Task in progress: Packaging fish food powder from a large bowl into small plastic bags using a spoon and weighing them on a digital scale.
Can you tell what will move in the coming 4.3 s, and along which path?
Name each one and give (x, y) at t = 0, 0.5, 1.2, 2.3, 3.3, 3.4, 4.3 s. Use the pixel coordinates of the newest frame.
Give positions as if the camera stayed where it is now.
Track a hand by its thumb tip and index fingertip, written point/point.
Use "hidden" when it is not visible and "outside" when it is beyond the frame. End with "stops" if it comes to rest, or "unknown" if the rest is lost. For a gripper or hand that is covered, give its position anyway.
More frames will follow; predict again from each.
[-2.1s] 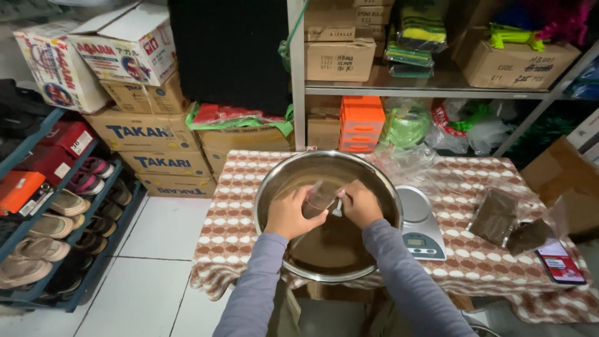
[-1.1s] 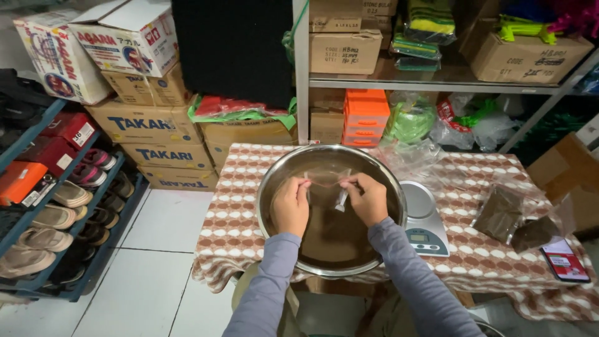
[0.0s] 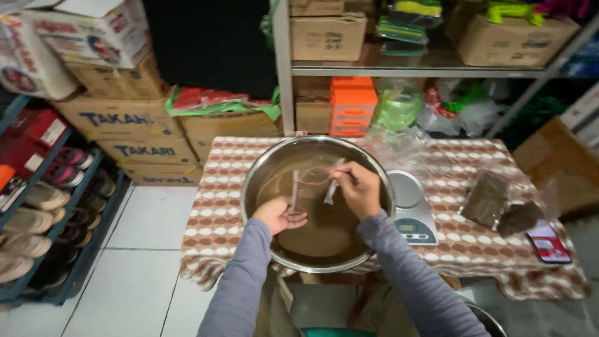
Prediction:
clear zip bag with brown powder: (313, 190) (314, 167) (309, 169) (309, 169) (425, 166) (421, 174) (415, 180)
left hand: (294, 205)/(296, 204) (292, 183)/(301, 188) (287, 182)/(290, 180) (286, 180)/(289, 182) (287, 197)/(280, 204) (289, 200)/(283, 201) (290, 202)/(285, 209)
right hand: (334, 171)/(334, 172) (335, 159)/(335, 159) (330, 162)/(329, 164) (332, 160)/(333, 163) (458, 160)/(458, 163) (454, 167)/(455, 168) (432, 176)/(436, 170)

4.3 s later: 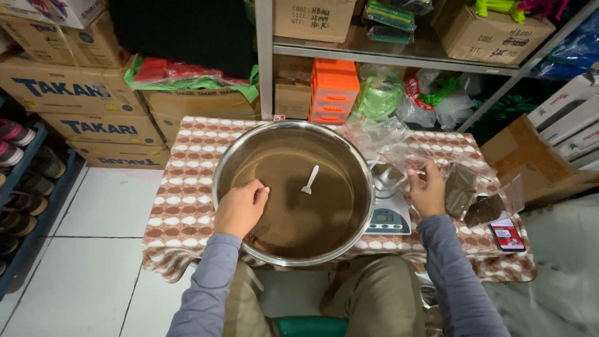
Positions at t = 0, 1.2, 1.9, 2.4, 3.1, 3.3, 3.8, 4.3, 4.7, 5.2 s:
clear zip bag with brown powder: (393, 171) (318, 158) (347, 144) (399, 159) (392, 164) stops
left hand: (267, 192)/(261, 199) (295, 178)/(296, 180) (291, 183)/(295, 177) (263, 192)/(250, 209) stops
right hand: (410, 168)/(414, 162) (348, 149)/(347, 146) (383, 131)/(386, 127) (419, 156)/(421, 155) (405, 164)/(410, 161) (406, 165)/(415, 160) (406, 162)/(420, 154) (415, 155)/(429, 145) (424, 148)/(425, 140) (406, 153)/(408, 143)

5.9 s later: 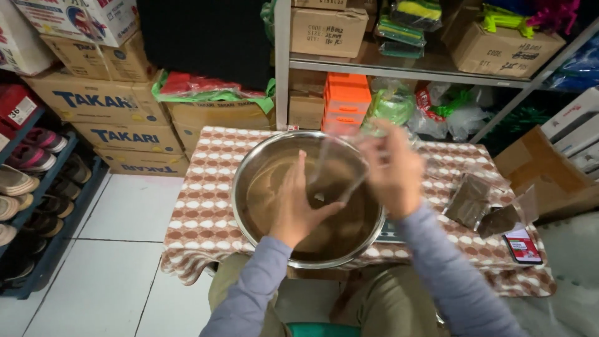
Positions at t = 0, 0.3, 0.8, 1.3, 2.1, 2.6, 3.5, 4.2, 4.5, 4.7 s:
clear zip bag with brown powder: (341, 168) (299, 178) (289, 174) (288, 173) (297, 177) stops
white plastic spoon: (321, 195) (323, 188) (325, 179) (316, 187) (345, 154) (344, 154) (342, 156) (331, 168) (315, 192) (325, 182)
left hand: (341, 207)/(299, 151) (317, 196)/(286, 156) (304, 196)/(278, 155) (303, 189)/(276, 155) (305, 195)/(288, 160) (303, 192)/(283, 160) (305, 193)/(286, 162) (304, 190)/(283, 166) stops
right hand: (359, 143)/(369, 122) (297, 179)/(307, 151) (326, 169)/(333, 174) (320, 177)/(319, 181) (366, 146)/(361, 146) (367, 148)/(360, 148) (361, 149)/(355, 151) (346, 159)/(339, 159) (320, 182)/(320, 187) (333, 170)/(330, 178)

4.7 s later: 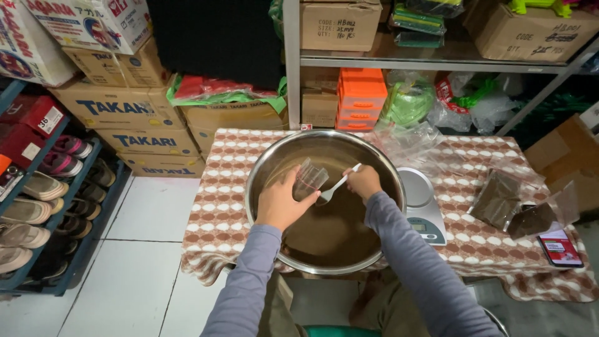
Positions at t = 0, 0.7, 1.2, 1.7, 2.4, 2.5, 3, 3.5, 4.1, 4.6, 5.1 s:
white plastic spoon: (340, 183) (329, 169) (331, 194) (353, 171) (327, 171) (346, 159) (335, 196) (357, 168) (346, 163) (335, 188) (335, 188)
left hand: (318, 193)/(297, 169) (321, 198)/(302, 173) (321, 197)/(300, 172) (322, 198)/(302, 174) (320, 202)/(303, 177) (320, 202)/(302, 176) (324, 201)/(303, 176) (320, 200)/(300, 175) (322, 199)/(300, 175) (321, 196)/(294, 169) (290, 179)/(291, 166)
right hand: (348, 171)/(345, 179) (344, 159)/(337, 158) (331, 184)/(335, 191) (370, 160)/(364, 161) (343, 160)/(336, 159) (367, 150)/(359, 150) (341, 181)/(342, 189) (375, 154)/(370, 157) (357, 154)/(351, 155) (344, 163)/(346, 167) (326, 185)/(327, 181)

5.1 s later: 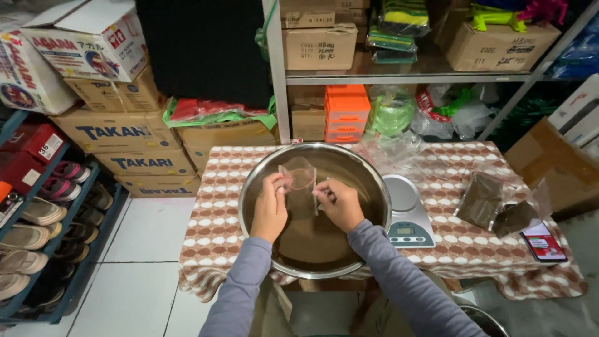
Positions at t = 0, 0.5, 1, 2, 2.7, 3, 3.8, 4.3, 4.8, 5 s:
clear zip bag with brown powder: (299, 188) (305, 193) (357, 166) (409, 181) (408, 180) (407, 178) (406, 177) (406, 177) (407, 175) (419, 172)
left hand: (280, 189)/(281, 177) (289, 188)/(285, 194) (291, 196)/(292, 196) (294, 204)/(295, 202) stops
right hand: (315, 193)/(315, 189) (321, 188)/(326, 188) (382, 163)/(380, 160) (428, 179)/(431, 178) (426, 180)/(431, 173) (424, 179)/(436, 168) (430, 175)/(448, 160) (432, 168)/(438, 154) (428, 161)/(432, 161) (440, 147)/(444, 151)

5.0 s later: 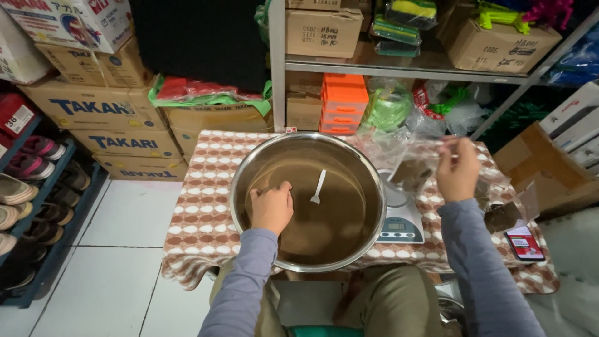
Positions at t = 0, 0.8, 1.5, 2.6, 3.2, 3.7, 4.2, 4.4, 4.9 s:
clear zip bag with brown powder: (416, 168) (298, 188) (300, 198) (295, 195) (306, 191) (512, 292) hidden hidden hidden
left hand: (288, 194)/(290, 192) (292, 179)/(289, 176) (297, 185)/(295, 182) (289, 182)/(289, 181) (291, 180)/(300, 182) (276, 202)/(266, 219) (273, 202)/(272, 207) (272, 205)/(276, 199) (279, 205)/(277, 201)
right hand: (439, 144)/(442, 149) (310, 164)/(311, 160) (304, 177)/(305, 176) (300, 181)/(296, 182) (327, 168)/(316, 177) (546, 303)/(543, 304) (540, 296)/(529, 286) (482, 224)/(482, 223) (365, 156)/(367, 150)

